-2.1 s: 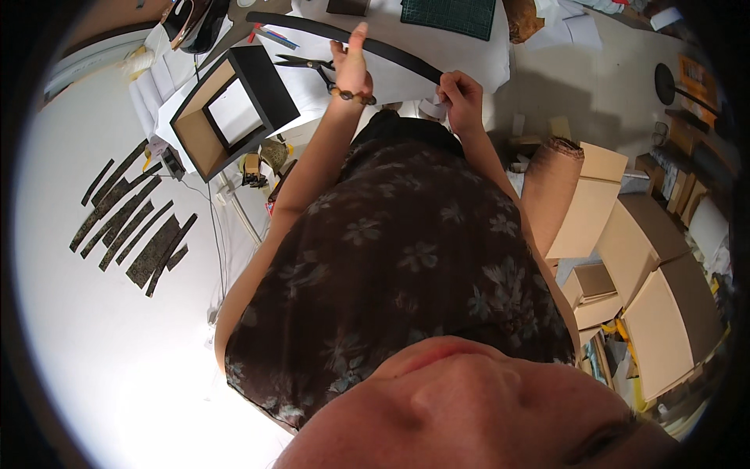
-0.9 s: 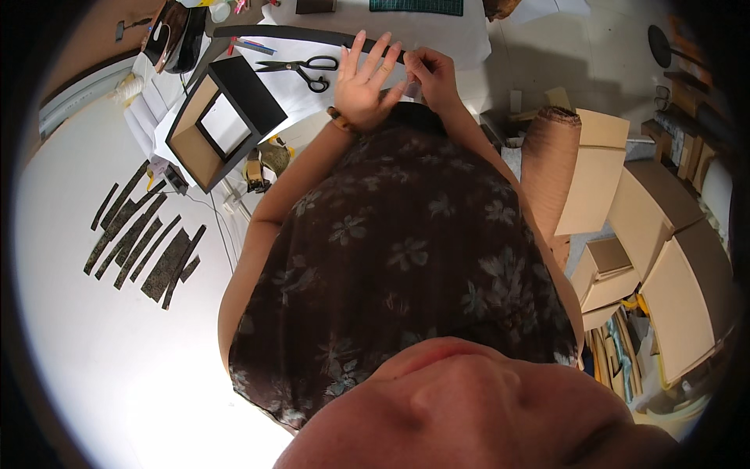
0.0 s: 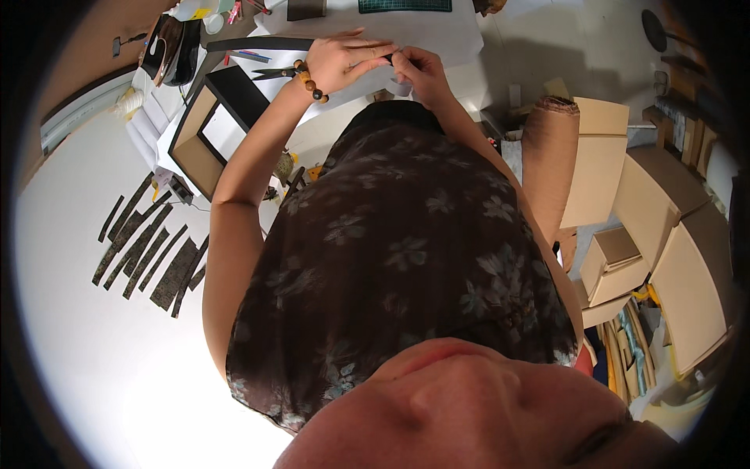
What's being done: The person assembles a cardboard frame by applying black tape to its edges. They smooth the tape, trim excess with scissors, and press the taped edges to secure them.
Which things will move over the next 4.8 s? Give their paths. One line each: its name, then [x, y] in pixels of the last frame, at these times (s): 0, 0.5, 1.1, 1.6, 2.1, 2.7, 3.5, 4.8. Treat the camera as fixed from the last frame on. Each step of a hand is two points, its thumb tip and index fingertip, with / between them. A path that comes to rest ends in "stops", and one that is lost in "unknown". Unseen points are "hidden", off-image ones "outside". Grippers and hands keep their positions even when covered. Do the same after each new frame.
black tape strip: [299, 43] [299, 45] [293, 24] [345, 1] [347, 16] [387, 25] [325, 25] [331, 36]
flat cardboard panel: hidden hidden [307, 35] [348, 31] [347, 34] [347, 41] [331, 41] [329, 47]
white tape backing paper: [398, 86] [398, 88] [395, 95] [519, 67] [503, 63] [572, 103] [473, 76] [473, 86]
left hand: [383, 64]/[394, 47] [380, 68]/[389, 42] [291, 29]/[288, 12] [279, 34]/[271, 21] [257, 42]/[253, 33] [255, 49]/[250, 41] [251, 53]/[242, 45] [250, 55]/[239, 51]
right hand: [396, 57]/[396, 71] [392, 62]/[393, 74] [335, 32]/[354, 56] outside/[507, 26] [493, 24]/[511, 46] [561, 68]/[570, 76] [398, 28]/[419, 36] [416, 40]/[425, 50]

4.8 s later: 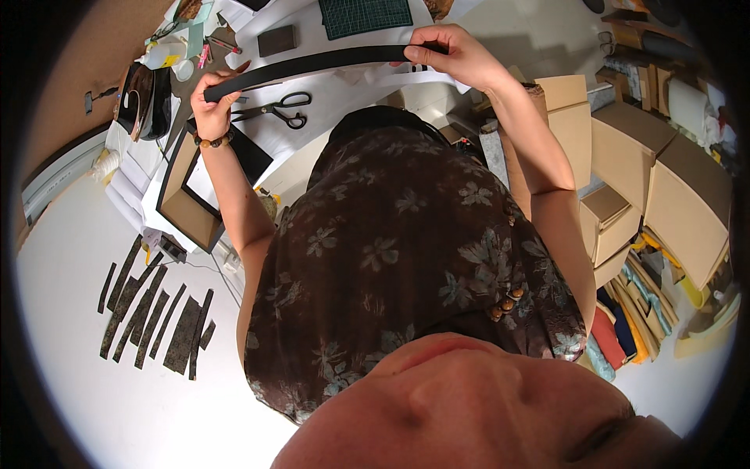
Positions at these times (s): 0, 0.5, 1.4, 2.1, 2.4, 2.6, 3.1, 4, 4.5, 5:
black tape strip: [322, 61] [322, 60] [307, 67] [305, 70] [302, 72] [303, 71] [301, 74] [299, 62] [298, 64] [305, 70]
flat cardboard panel: [322, 72] [322, 70] hidden [304, 59] [299, 62] [299, 62] [299, 65] hidden hidden hidden
left hand: [239, 90]/[228, 87] [240, 91]/[228, 87] [243, 92]/[229, 90] [236, 98]/[223, 87] [208, 95]/[217, 90] [213, 95]/[213, 98] [214, 94]/[212, 96] [188, 97]/[207, 83] [198, 106]/[213, 82] [214, 95]/[216, 99]
right hand: [405, 54]/[412, 63] [407, 53]/[412, 61] [406, 52]/[418, 63] [414, 47]/[419, 61] [416, 49]/[421, 63] [416, 50]/[421, 63] [408, 56]/[412, 65] [408, 37]/[417, 50] [409, 37]/[421, 51] [414, 46]/[424, 59]

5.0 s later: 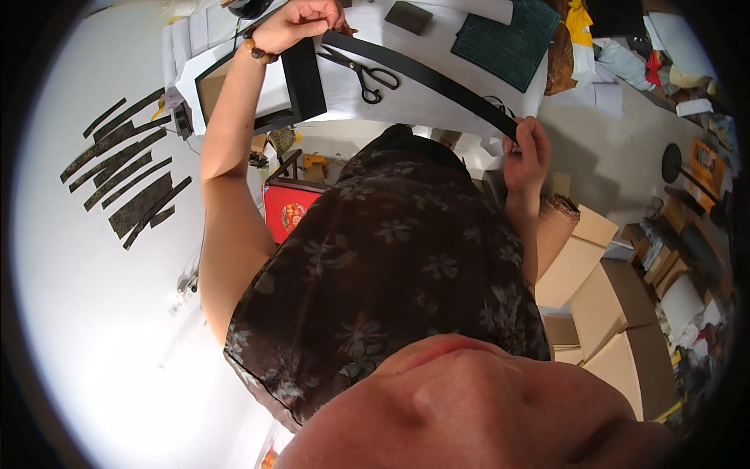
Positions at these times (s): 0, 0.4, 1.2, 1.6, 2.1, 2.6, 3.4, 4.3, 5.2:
left hand: [329, 28]/[327, 32] [379, 37]/[389, 26] [355, 33]/[357, 31] [332, 29]/[331, 29] [330, 21]/[334, 13] [326, 36]/[337, 27] [340, 41]/[335, 30] stops

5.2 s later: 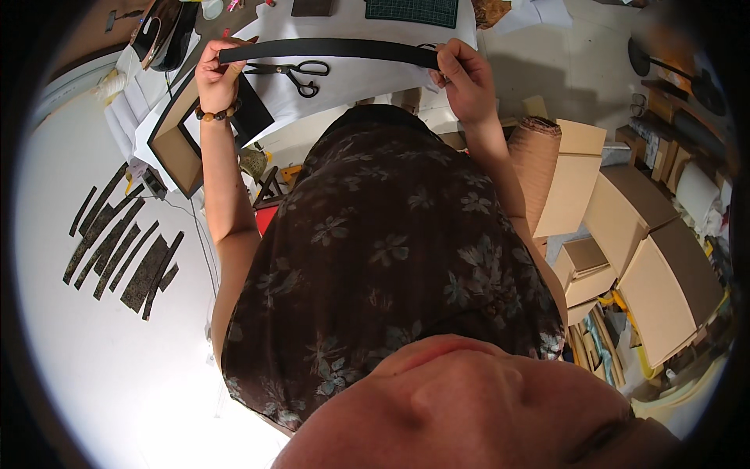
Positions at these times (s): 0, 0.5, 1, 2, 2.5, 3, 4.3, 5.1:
black tape strip: [330, 47] [330, 50] [331, 51] [337, 50] [371, 55] [371, 61] [318, 46] [313, 51]
flat cardboard panel: hidden hidden hidden [343, 39] [381, 44] [384, 48] [315, 34] [311, 39]
left hand: [245, 57]/[236, 49] [246, 60]/[236, 51] [242, 61]/[232, 53] [248, 66]/[214, 34] [351, 60]/[370, 41] [363, 64]/[378, 47] [385, 60]/[401, 48] [392, 64]/[398, 54]
right hand: [446, 54]/[443, 70] [435, 60]/[436, 70] [439, 58]/[437, 74] [422, 61]/[421, 68] [413, 62]/[418, 72] [410, 63]/[413, 72] [429, 56]/[426, 70] [432, 61]/[429, 77]

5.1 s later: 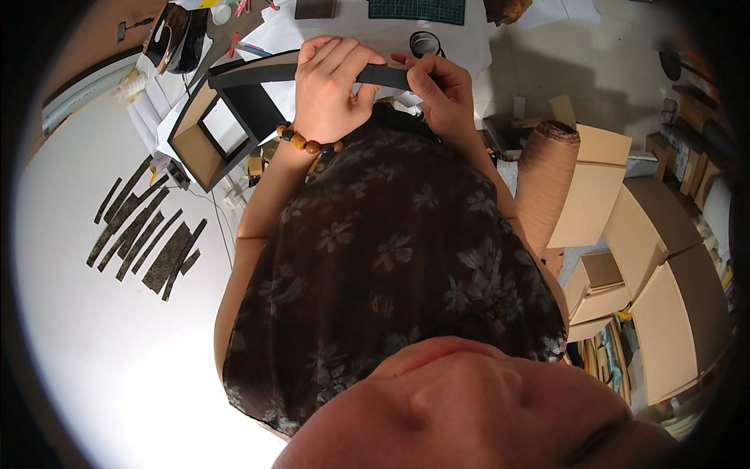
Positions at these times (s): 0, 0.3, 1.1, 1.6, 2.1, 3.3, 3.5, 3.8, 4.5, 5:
black tape strip: [287, 72] [289, 70] [308, 70] [316, 66] [317, 68] [314, 57] [311, 55] [316, 59] [349, 59] [306, 61]
flat cardboard panel: [284, 60] [286, 58] [309, 59] [315, 56] [316, 57] hidden hidden hidden hidden hidden
left hand: [371, 75]/[373, 65] [375, 73]/[374, 63] [200, 82]/[201, 71] [216, 69]/[228, 60] [221, 69]/[232, 55] [212, 75]/[226, 50] [223, 64]/[228, 48] [260, 53]/[218, 54] [337, 75]/[332, 42] [402, 85]/[404, 56]
right hand: [411, 70]/[410, 87] [414, 66]/[410, 83] [411, 64]/[413, 77] [415, 64]/[412, 75] [420, 68]/[418, 78] [427, 58]/[417, 63] [426, 57]/[417, 64] [423, 59]/[417, 67] [406, 59]/[408, 70] [403, 62]/[403, 70]

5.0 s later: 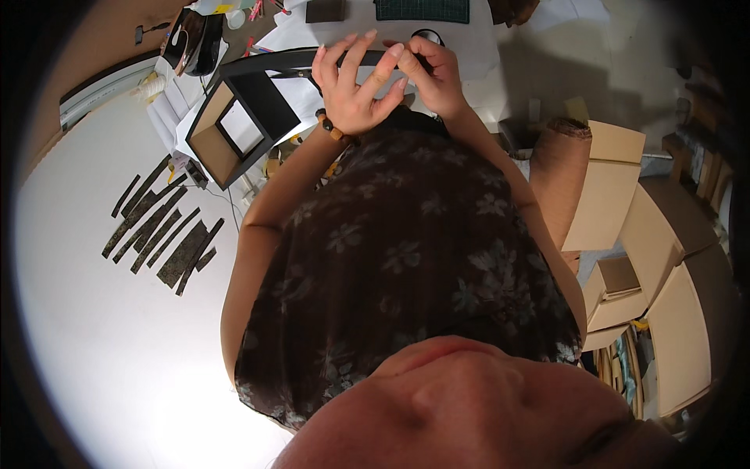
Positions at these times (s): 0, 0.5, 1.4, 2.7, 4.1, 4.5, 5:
black tape strip: [305, 59] [291, 58] [409, 22] [350, 30] [365, 39] [359, 38] [366, 47]
flat cardboard panel: hidden hidden [389, 51] [354, 42] [375, 49] [365, 50] hidden
white tape backing paper: [412, 79] [420, 82] [542, 80] hidden [523, 81] [514, 87] [500, 96]
left hand: [399, 79]/[397, 49] [366, 61]/[381, 41] [293, 46]/[283, 41] [266, 46]/[262, 35] [331, 49]/[326, 31] [330, 48]/[326, 29] [323, 49]/[319, 36]
right hand: [397, 56]/[400, 64] [406, 57]/[411, 67] [562, 47]/[580, 71] [476, 46]/[474, 54] [573, 54]/[579, 43] [425, 48]/[437, 46] [440, 60]/[450, 65]

